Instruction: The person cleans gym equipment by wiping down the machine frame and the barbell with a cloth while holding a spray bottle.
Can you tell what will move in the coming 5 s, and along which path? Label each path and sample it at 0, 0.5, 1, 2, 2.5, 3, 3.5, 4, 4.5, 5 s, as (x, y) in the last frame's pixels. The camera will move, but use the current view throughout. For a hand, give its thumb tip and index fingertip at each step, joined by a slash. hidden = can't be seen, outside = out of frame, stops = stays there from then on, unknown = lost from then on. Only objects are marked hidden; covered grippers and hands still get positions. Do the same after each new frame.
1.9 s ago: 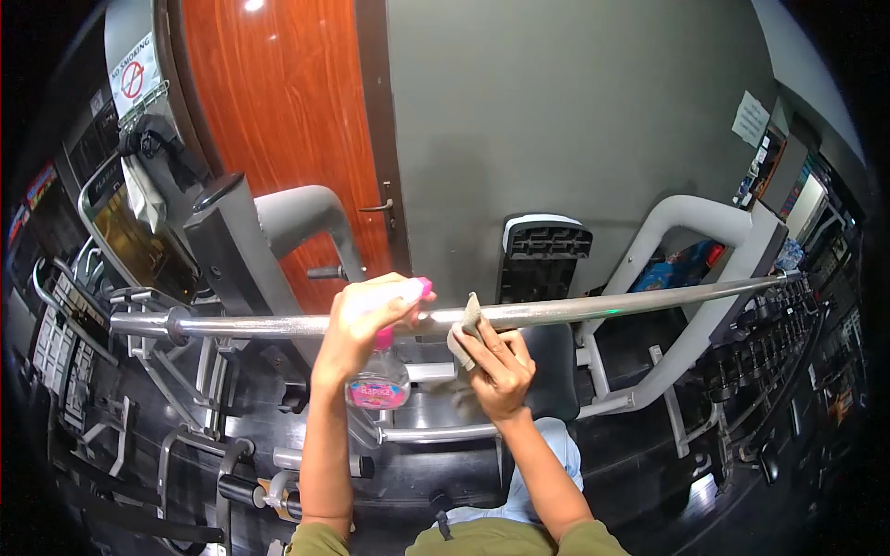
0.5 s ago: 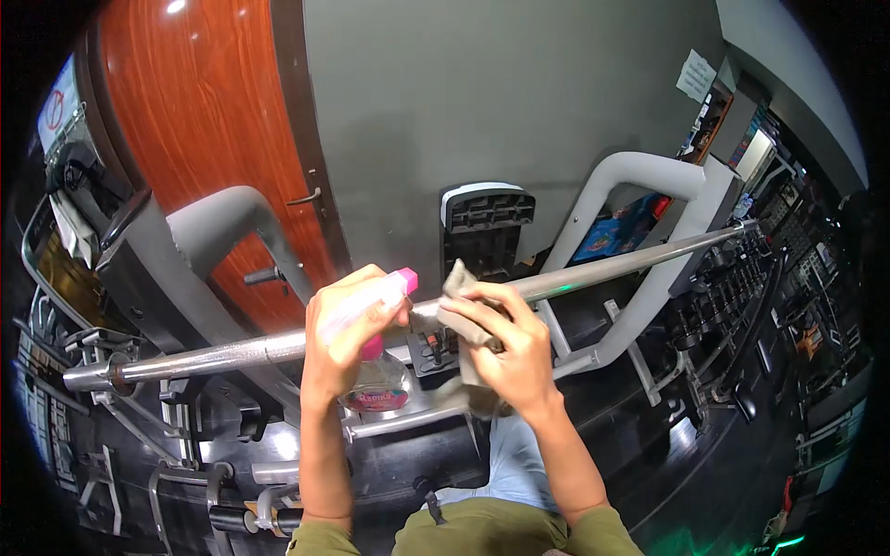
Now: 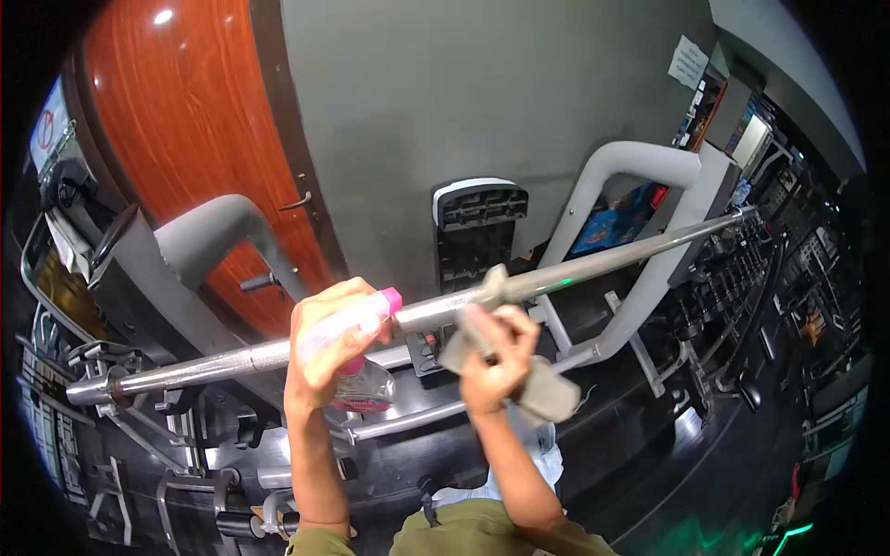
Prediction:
clear spray bottle with pink nozzle: (357, 368) (355, 373) (356, 374) (455, 355) (444, 344) (447, 343) (447, 344) (449, 346) (444, 350) (435, 359)
gray-beige cloth: (515, 364) (488, 357) (458, 386) (593, 349) (534, 335) (558, 322) (564, 338) (572, 315) (495, 362) (585, 354)
left hand: (373, 326)/(384, 328) (374, 327)/(385, 331) (375, 329)/(383, 333) (525, 294)/(492, 301) (473, 275)/(480, 279) (484, 282)/(485, 297) (491, 294)/(479, 306) (495, 301)/(483, 307) stops
right hand: (465, 335)/(472, 305) (522, 311)/(508, 305) (525, 308)/(519, 304) (616, 303)/(616, 290) (533, 285)/(519, 264) (521, 319)/(506, 295) (529, 307)/(546, 289) (599, 293)/(608, 287) (537, 303)/(529, 301) (638, 292)/(643, 279)

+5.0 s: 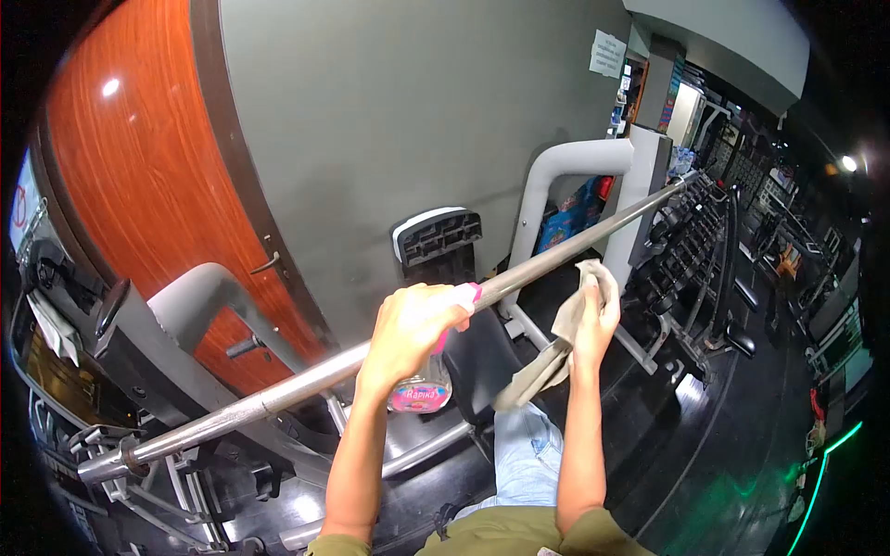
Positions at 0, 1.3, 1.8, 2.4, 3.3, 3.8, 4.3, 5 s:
clear spray bottle with pink nozzle: (424, 368) (449, 363) (500, 334) (543, 307) (540, 307) (538, 312) (543, 310) (549, 311)
gray-beige cloth: (559, 341) (537, 322) (603, 243) (575, 257) (570, 273) (579, 303) (593, 296) (615, 258)
left hand: (463, 308)/(457, 319) (484, 305)/(465, 306) (502, 299)/(475, 301) (542, 270)/(520, 270) (536, 275)/(505, 269) (530, 277)/(500, 269) (535, 273)/(505, 264) (545, 274)/(514, 265)
right hand: (592, 274)/(594, 262) (543, 272)/(528, 260) (594, 249)/(588, 234) (576, 267)/(565, 251) (561, 282)/(570, 280) (569, 263)/(554, 259) (576, 261)/(571, 259) (556, 240)/(546, 238)

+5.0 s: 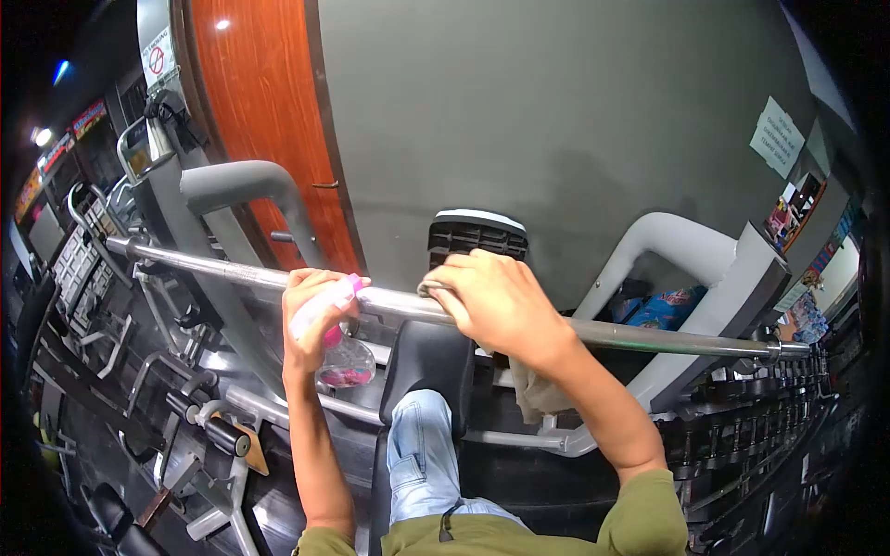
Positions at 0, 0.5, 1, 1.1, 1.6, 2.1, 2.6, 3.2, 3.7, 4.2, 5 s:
clear spray bottle with pink nozzle: (339, 347) (370, 361) (427, 381) (425, 382) (414, 347) (426, 346) (421, 350) (419, 353) (416, 353) (420, 354) (529, 376)
gray-beige cloth: (528, 375) (550, 313) (608, 344) (606, 336) (529, 314) (491, 319) (620, 352) (610, 365) (534, 347) (650, 395) (646, 365)
left hand: (349, 307)/(363, 282) (413, 330)/(408, 307) (491, 332)/(469, 337) (490, 333)/(468, 340) (454, 284)/(457, 310) (455, 298)/(454, 311) (461, 306)/(457, 320) (461, 311)/(455, 323) (458, 315)/(450, 324) (460, 319)/(451, 326) (595, 347)/(585, 336)
right hand: (440, 290)/(435, 281) (543, 311)/(537, 301) (601, 344)/(601, 315) (601, 338)/(597, 311) (538, 333)/(523, 309) (502, 352)/(484, 333) (612, 368)/(608, 343) (608, 360)/(618, 332) (553, 328)/(550, 308) (571, 340)/(574, 315) (640, 367)/(653, 342)

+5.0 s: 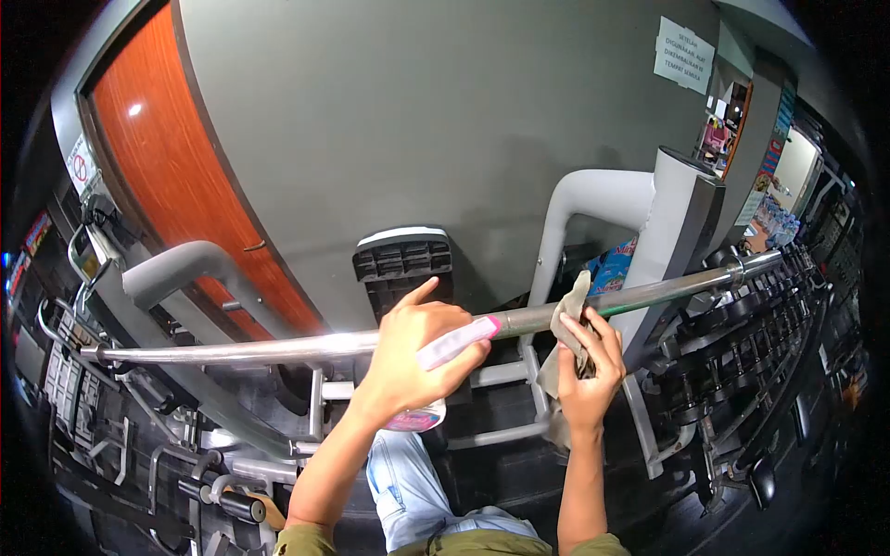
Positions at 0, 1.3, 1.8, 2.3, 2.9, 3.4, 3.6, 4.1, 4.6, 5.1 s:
clear spray bottle with pink nozzle: (421, 389) (439, 394) (436, 400) (437, 395) (457, 392) (489, 385) (512, 373) (508, 363) (510, 371) (509, 375)
gray-beige cloth: (567, 341) (536, 360) (552, 342) (545, 375) (619, 331) (603, 343) (674, 348) (646, 319) (621, 335) (564, 354)
left hand: (482, 343)/(475, 334) (489, 348)/(476, 357) (492, 345)/(484, 350) (493, 344)/(482, 354) (505, 349)/(492, 351) (544, 330)/(523, 338) (566, 318)/(547, 328) (564, 333)/(544, 335) (564, 342)/(546, 338) (563, 343)/(551, 336)
right hand: (564, 344)/(567, 315) (520, 355)/(526, 325) (571, 330)/(581, 319) (604, 318)/(586, 308) (629, 317)/(635, 306) (624, 293)/(626, 277) (624, 286)/(619, 277) (653, 309)/(658, 280) (645, 319)/(652, 297) (587, 333)/(584, 328)

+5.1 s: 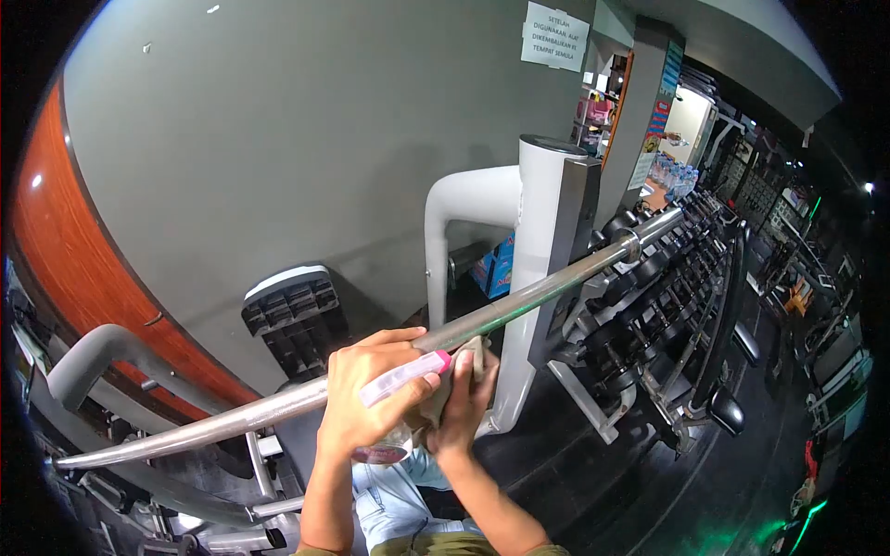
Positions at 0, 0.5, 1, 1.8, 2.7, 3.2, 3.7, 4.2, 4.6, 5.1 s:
clear spray bottle with pink nozzle: (387, 423) (378, 425) (382, 427) (454, 392) (482, 364) (484, 366) (484, 363) (488, 366) (472, 257) (469, 177)
gray-beige cloth: (452, 378) (485, 364) (471, 380) (570, 307) (572, 326) (521, 375) (502, 392) (624, 371) (629, 352) (659, 270)
left hand: (432, 380)/(423, 371) (426, 385)/(420, 382) (430, 381)/(420, 379) (499, 329)/(483, 338) (520, 304)/(511, 320) (524, 299)/(515, 316) (523, 297)/(514, 313) (517, 273)/(515, 305) (549, 154)/(550, 169) (542, 122)/(535, 148)
right hand: (469, 354)/(468, 345) (550, 299)/(540, 287) (521, 312)/(521, 299) (566, 277)/(561, 261) (584, 292)/(582, 271) (566, 308)/(565, 297) (542, 322)/(528, 316) (649, 323)/(629, 313) (662, 291)/(635, 264) (649, 214)/(645, 188)

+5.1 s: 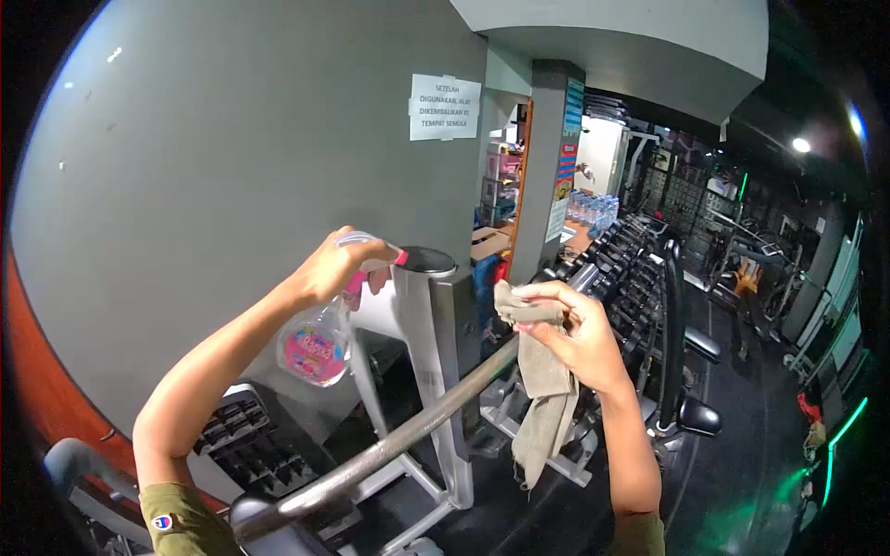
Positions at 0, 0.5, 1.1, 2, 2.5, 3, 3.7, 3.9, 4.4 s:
clear spray bottle with pink nozzle: (325, 322) (320, 307) (312, 314) (326, 330) (335, 354) (329, 362) (312, 358) stops
gray-beige cloth: (542, 378) (473, 288) (468, 278) (474, 288) (439, 329) (425, 329) (394, 266) (459, 331) (443, 360)
left hand: (390, 246)/(393, 271) (369, 251)/(378, 279) (352, 269)/(358, 293) (359, 285)/(371, 309) (361, 299)/(370, 326) (352, 306)/(365, 330) (331, 307)/(348, 326) (329, 307)/(345, 326) (326, 317)/(339, 336)
right hand: (523, 321)/(517, 290) (445, 266)/(425, 254) (465, 272)/(437, 255) (492, 290)/(460, 266) (447, 344)/(434, 329) (443, 341)/(427, 331) (406, 294)/(406, 288) (405, 327)/(409, 324) (402, 303)/(408, 300)

